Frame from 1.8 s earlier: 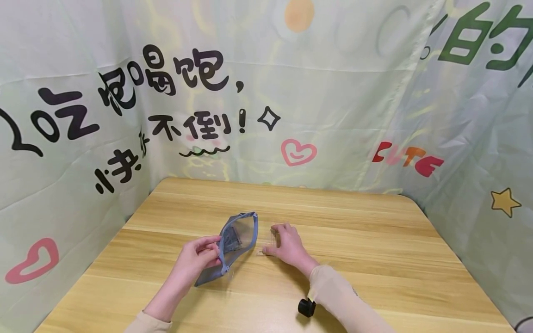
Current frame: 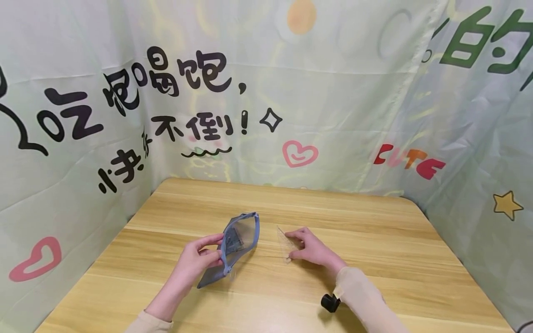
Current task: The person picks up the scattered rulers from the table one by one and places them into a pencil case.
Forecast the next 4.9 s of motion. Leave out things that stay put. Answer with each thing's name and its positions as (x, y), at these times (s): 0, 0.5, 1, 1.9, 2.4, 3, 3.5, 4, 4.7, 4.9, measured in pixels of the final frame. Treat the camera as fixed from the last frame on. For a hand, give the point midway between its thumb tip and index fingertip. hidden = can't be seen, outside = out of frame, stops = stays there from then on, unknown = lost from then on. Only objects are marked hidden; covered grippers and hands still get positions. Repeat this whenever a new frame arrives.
right hand: (292, 246) (296, 247) (297, 247) (299, 253) (299, 253) (297, 253) (298, 251) (299, 248) (302, 242) (301, 241)

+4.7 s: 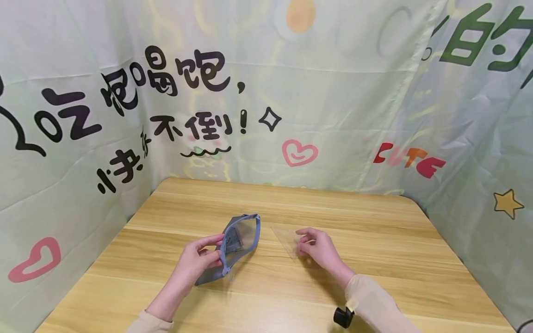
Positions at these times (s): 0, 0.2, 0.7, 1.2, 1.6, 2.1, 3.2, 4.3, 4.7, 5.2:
clear plastic triangle ruler: (288, 240) (287, 238) (282, 237) (279, 238) (276, 238) (280, 236) (261, 232) (247, 232) stops
right hand: (302, 242) (301, 240) (297, 238) (294, 238) (292, 243) (295, 238) (276, 231) (259, 231) (256, 233) (254, 234)

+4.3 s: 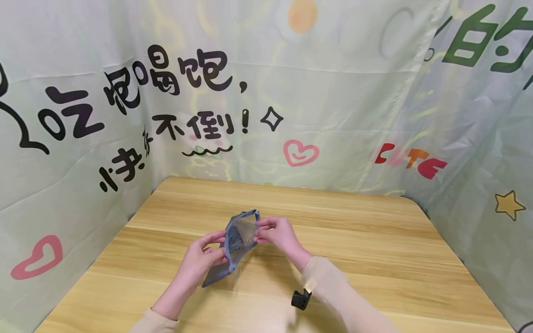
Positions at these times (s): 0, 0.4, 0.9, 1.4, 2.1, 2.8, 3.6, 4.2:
blue mesh pencil case: (235, 246) (235, 246) (234, 245) (235, 246) (242, 244) (249, 239) stops
left hand: (230, 243) (230, 242) (228, 242) (231, 243) (243, 239) (254, 233) (271, 241) (271, 243)
right hand: (260, 230) (257, 232) (255, 234) (258, 234) (272, 237) (289, 239) (300, 237) (310, 244)

